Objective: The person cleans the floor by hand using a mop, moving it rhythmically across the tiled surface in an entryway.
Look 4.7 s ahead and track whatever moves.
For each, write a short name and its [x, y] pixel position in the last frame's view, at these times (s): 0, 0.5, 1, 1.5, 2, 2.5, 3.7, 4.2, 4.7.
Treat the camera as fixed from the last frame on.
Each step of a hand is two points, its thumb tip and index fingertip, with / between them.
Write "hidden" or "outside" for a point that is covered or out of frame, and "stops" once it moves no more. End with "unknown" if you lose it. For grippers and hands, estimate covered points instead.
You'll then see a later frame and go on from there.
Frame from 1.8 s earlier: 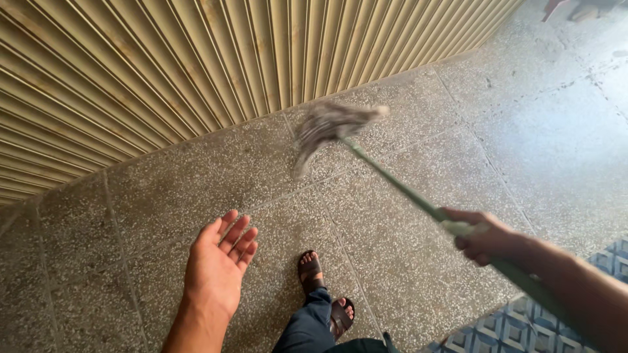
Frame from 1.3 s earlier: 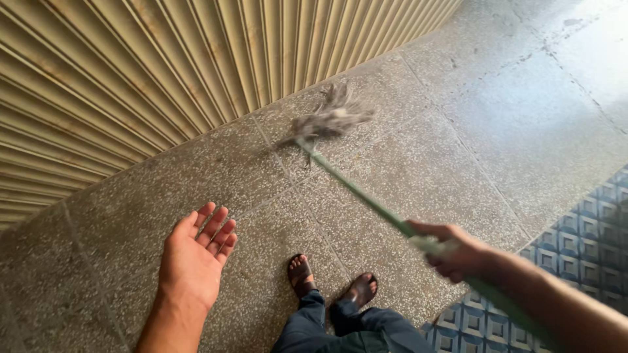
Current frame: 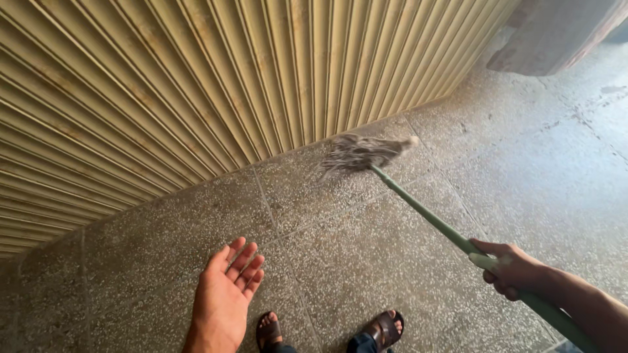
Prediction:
string mop with green handle: [410, 201] [379, 230] [383, 225] [482, 157] [434, 163] [431, 187] [541, 168] outside outside
left hand: [225, 249]/[244, 241] [289, 236]/[302, 231] [333, 203]/[343, 202] [365, 148]/[375, 150] [365, 144]/[374, 146] [380, 152]/[386, 152] [553, 151]/[545, 153] [582, 114]/[579, 117] [594, 78]/[594, 84]
right hand: [466, 255]/[465, 241] [438, 292]/[423, 268] [472, 284]/[437, 255] [543, 204]/[533, 193] [516, 219]/[494, 209] [524, 227]/[497, 213] [624, 208]/[587, 195] outside outside

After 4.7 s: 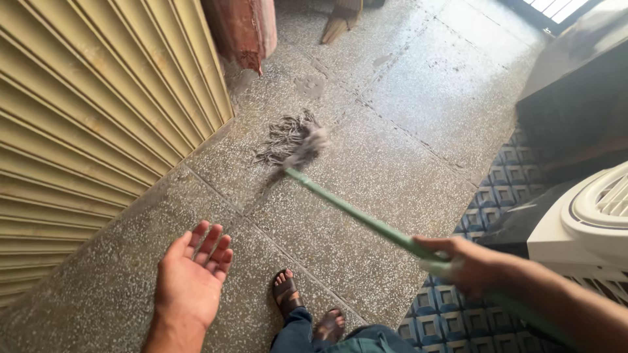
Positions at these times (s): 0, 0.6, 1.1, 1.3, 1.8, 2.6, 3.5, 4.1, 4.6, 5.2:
string mop with green handle: [341, 205] [264, 235] [374, 140] [408, 122] [385, 152] [408, 86] [378, 71] [465, 21] [469, 44] [462, 53]
left hand: [187, 235]/[206, 226] [194, 213]/[210, 205] [272, 196]/[282, 188] [295, 195]/[302, 188] [331, 173]/[335, 168] [355, 106]/[359, 107] [353, 70]/[354, 71] [427, 48]/[424, 51] [480, 48]/[471, 50] [483, 48]/[473, 53]
right hand: [421, 267]/[410, 245] [347, 267]/[329, 250] [452, 168]/[431, 159] [472, 147]/[460, 136] [454, 181]/[433, 174] [482, 113]/[458, 104] [448, 84]/[427, 83] [518, 37]/[506, 36] [526, 57]/[506, 57] [527, 55]/[499, 56]

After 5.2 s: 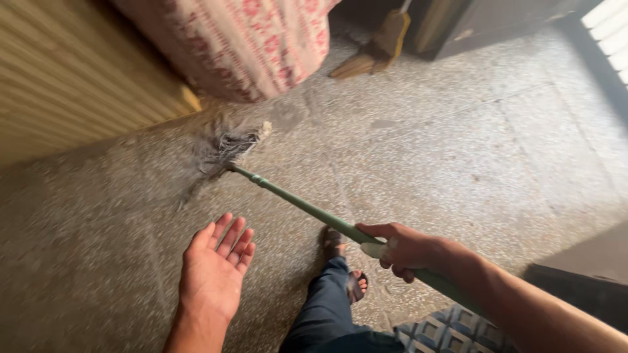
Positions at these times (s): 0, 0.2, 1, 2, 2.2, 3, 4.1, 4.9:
string mop with green handle: [289, 198] [362, 171] [374, 158] [573, 164] [529, 177] [506, 126] [528, 120] outside
left hand: [210, 225]/[230, 218] [245, 189]/[262, 185] [281, 148]/[293, 147] [445, 181]/[448, 178] [446, 182]/[447, 179] [423, 135]/[426, 134] [466, 91]/[469, 96] [576, 75]/[576, 80]
right hand: [371, 253]/[354, 226] [432, 233]/[421, 207] [430, 217]/[421, 198] outside/[621, 207] [604, 245]/[583, 224] [589, 177]/[567, 164] [627, 182]/[596, 165] outside

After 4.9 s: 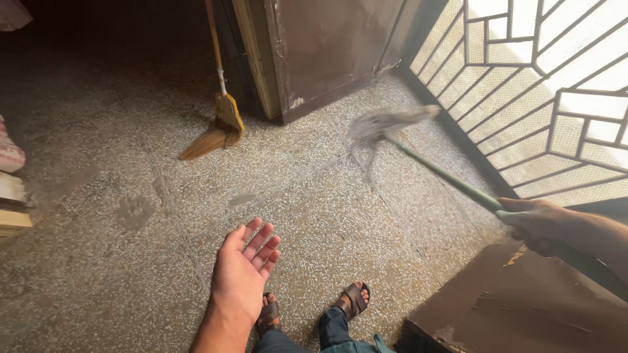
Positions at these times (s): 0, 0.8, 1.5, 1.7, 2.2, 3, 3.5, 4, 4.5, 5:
string mop with green handle: [437, 171] [298, 195] [381, 224] [331, 213] [217, 229] [222, 269] [164, 217] [146, 330] [126, 191] [133, 221]
left hand: [241, 229]/[259, 224] [236, 133]/[253, 138] [205, 117]/[223, 126] [193, 123]/[210, 132] [105, 158]/[131, 167] [95, 136]/[120, 151] [131, 98]/[148, 117] [122, 117]/[145, 141] [80, 76]/[106, 104] [103, 63]/[124, 91]
right hand: [496, 217]/[496, 203] [344, 286]/[343, 264] [374, 288]/[380, 276] [316, 285]/[327, 275] [192, 328]/[224, 306] outside/[191, 340] [69, 291]/[114, 288] outside [32, 222]/[72, 232] [29, 250]/[69, 263]

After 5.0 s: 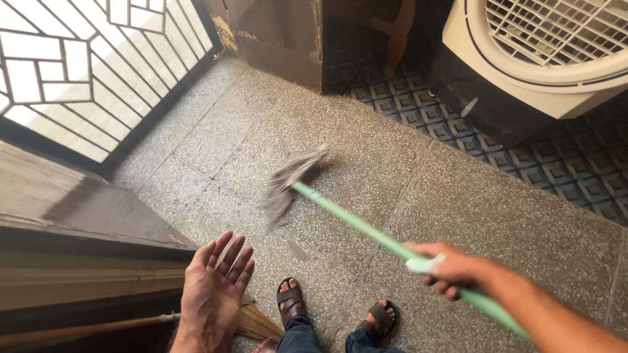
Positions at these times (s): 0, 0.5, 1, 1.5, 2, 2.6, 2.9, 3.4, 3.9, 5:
string mop with green handle: [345, 215] [417, 206] [279, 198] [274, 190] [410, 208] [286, 183] [318, 174] [460, 199] [324, 170] [390, 208]
left hand: [209, 245]/[231, 235] [173, 207]/[200, 204] [151, 195]/[178, 192] [146, 196]/[173, 194] [179, 181]/[204, 184] [197, 165]/[219, 167] [208, 161]/[230, 162] [228, 143]/[248, 148] [213, 113]/[232, 121] [208, 114]/[228, 123]
right hand: [410, 267]/[403, 246] [456, 259]/[458, 246] [316, 255]/[321, 238] [314, 248]/[321, 231] [441, 272]/[445, 257] [336, 239]/[332, 225] [366, 232]/[370, 217] [486, 259]/[490, 252] [326, 229]/[335, 221] [385, 264]/[400, 258]

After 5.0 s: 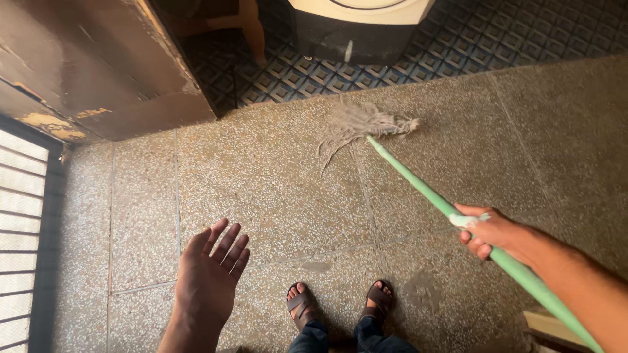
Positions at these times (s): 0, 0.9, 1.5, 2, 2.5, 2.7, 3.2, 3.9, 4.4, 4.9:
string mop with green handle: [409, 176] [313, 247] [446, 199] [371, 223] [293, 267] [315, 234] [424, 181] [278, 227] [232, 242] [328, 160]
left hand: [207, 233]/[226, 223] [209, 241]/[226, 230] [228, 248]/[244, 238] [237, 242]/[253, 233] [209, 256]/[226, 244] [208, 260]/[225, 248] [225, 243]/[242, 233] [188, 250]/[207, 239] [132, 277]/[156, 260] [168, 253]/[187, 239]
right hand: [451, 222]/[447, 207] [400, 295]/[381, 265] [510, 251]/[504, 234] [436, 284]/[428, 262] [376, 316]/[356, 285] [385, 282]/[373, 255] [467, 222]/[458, 211] [342, 276]/[332, 249] [304, 268]/[293, 246] [388, 194]/[379, 182]

